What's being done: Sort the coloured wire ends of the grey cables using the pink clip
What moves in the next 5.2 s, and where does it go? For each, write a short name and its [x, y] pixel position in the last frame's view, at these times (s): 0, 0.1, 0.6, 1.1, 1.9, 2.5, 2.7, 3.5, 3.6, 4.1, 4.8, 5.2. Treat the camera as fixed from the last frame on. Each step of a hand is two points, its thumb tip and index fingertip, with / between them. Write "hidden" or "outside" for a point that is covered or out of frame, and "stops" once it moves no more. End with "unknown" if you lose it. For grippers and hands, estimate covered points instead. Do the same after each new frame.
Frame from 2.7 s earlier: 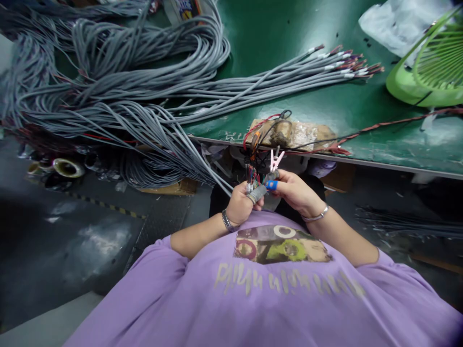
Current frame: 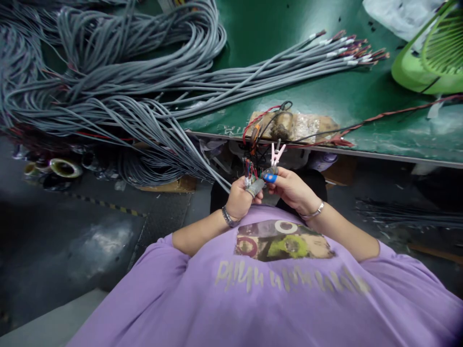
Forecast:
bunch of grey cables with coloured wire ends: [249, 179] [248, 179] [243, 173] [256, 174] [260, 173] [251, 180] [248, 176] [252, 175] [251, 176] [254, 184] stops
left hand: [265, 180]/[258, 187] [264, 178]/[258, 185] [264, 172]/[257, 181] [273, 172]/[267, 179] [277, 175]/[269, 183] [269, 179]/[263, 186] [265, 174]/[261, 180] [271, 173]/[264, 180] [269, 175]/[263, 182] [271, 187]/[263, 192] [267, 181]/[262, 189] [270, 184]/[265, 195]
right hand: [264, 177]/[269, 178] [263, 177]/[269, 178] [288, 147]/[279, 163] [288, 133]/[275, 152] [285, 133]/[274, 150] [290, 134]/[273, 152] [279, 140]/[272, 149] [288, 131]/[273, 150] [293, 133]/[272, 153] [274, 180]/[274, 182] [272, 180]/[271, 179] [263, 178]/[267, 179]

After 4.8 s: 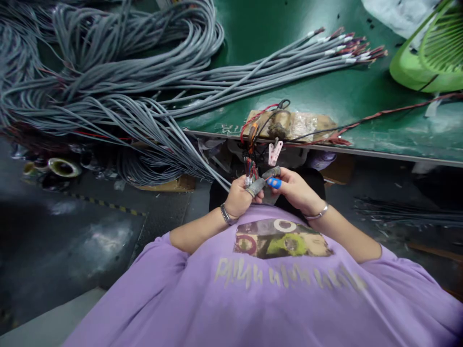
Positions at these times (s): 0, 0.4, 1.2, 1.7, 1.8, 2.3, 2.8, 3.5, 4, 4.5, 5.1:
bunch of grey cables with coloured wire ends: [250, 179] [250, 180] [245, 177] [247, 180] [245, 179] [241, 177] [243, 177] [248, 183] [250, 171] [250, 170] [246, 176]
left hand: [265, 180]/[260, 188] [268, 183]/[263, 194] [261, 177]/[259, 188] [263, 180]/[259, 192] [261, 178]/[258, 190] [256, 175]/[255, 184] [258, 175]/[255, 185] [265, 185]/[257, 195] [272, 172]/[264, 183] [273, 172]/[264, 184] [265, 175]/[262, 183]
right hand: [270, 179]/[268, 177] [260, 177]/[265, 177] [261, 173]/[264, 176] [259, 175]/[263, 177] [259, 173]/[263, 177] [260, 176]/[267, 180] [263, 174]/[269, 176] [274, 164]/[279, 163] [283, 133]/[270, 150] [284, 132]/[271, 149] [276, 143]/[269, 153]

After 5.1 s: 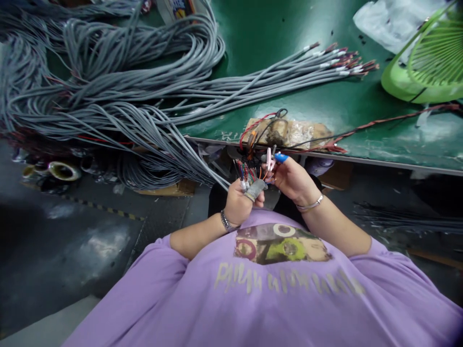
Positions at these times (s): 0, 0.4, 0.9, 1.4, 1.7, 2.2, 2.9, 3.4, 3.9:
right hand: [274, 150]/[267, 159] [281, 144]/[266, 160] [284, 140]/[268, 156] [277, 146]/[268, 158] [283, 141]/[268, 157] [279, 140]/[266, 153] [285, 142]/[269, 157] [282, 141]/[267, 159] [279, 140]/[267, 154]

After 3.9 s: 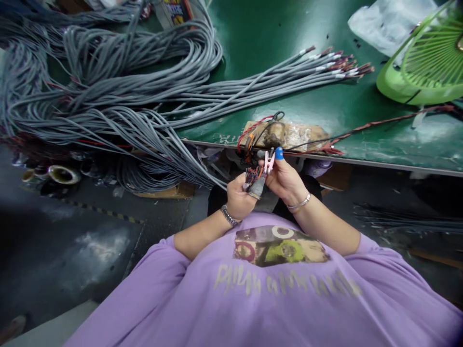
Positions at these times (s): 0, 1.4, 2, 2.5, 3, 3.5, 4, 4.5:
right hand: [276, 142]/[265, 157] [280, 141]/[264, 158] [281, 140]/[266, 157] [273, 152]/[265, 162] [276, 145]/[266, 159] stops

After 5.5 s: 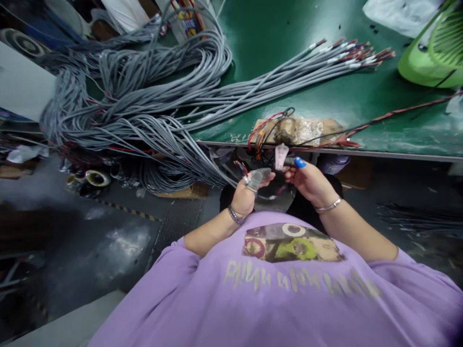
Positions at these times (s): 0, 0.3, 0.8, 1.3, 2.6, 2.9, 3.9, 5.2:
bunch of grey cables with coloured wire ends: [247, 178] [276, 189] [266, 205] [216, 190] [253, 184] [255, 188] [256, 185] [252, 186]
left hand: [261, 170]/[266, 172] [286, 192]/[284, 197] [273, 213]/[272, 212] [223, 189]/[231, 201] [271, 184]/[264, 191] [274, 193]/[263, 194] [274, 188]/[266, 194] [268, 184]/[263, 190]
right hand: [295, 156]/[288, 164] [291, 188]/[289, 180] [271, 207]/[266, 198] [222, 192]/[229, 189] [271, 187]/[272, 181] [263, 188]/[269, 184] [265, 182]/[270, 181] [269, 190]/[276, 190]

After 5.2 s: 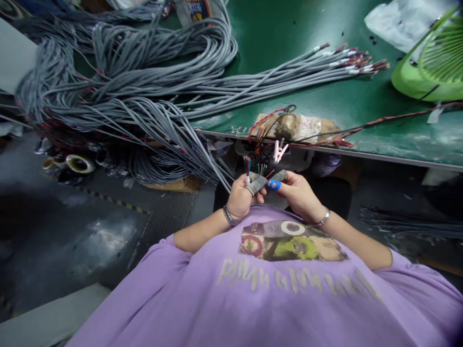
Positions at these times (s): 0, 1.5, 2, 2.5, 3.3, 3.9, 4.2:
bunch of grey cables with coloured wire ends: [250, 178] [260, 167] [259, 168] [259, 171] [258, 169] [259, 169] [257, 173]
left hand: [266, 177]/[260, 184] [277, 171]/[272, 178] [277, 172]/[270, 179] [276, 175]/[269, 183] [276, 171]/[268, 178] [276, 171]/[269, 178] [276, 176]/[267, 183]
right hand: [268, 183]/[273, 184] [293, 137]/[279, 156] [290, 129]/[276, 149] [290, 133]/[275, 150] [286, 130]/[275, 150] [294, 130]/[275, 150] [289, 134]/[275, 148]

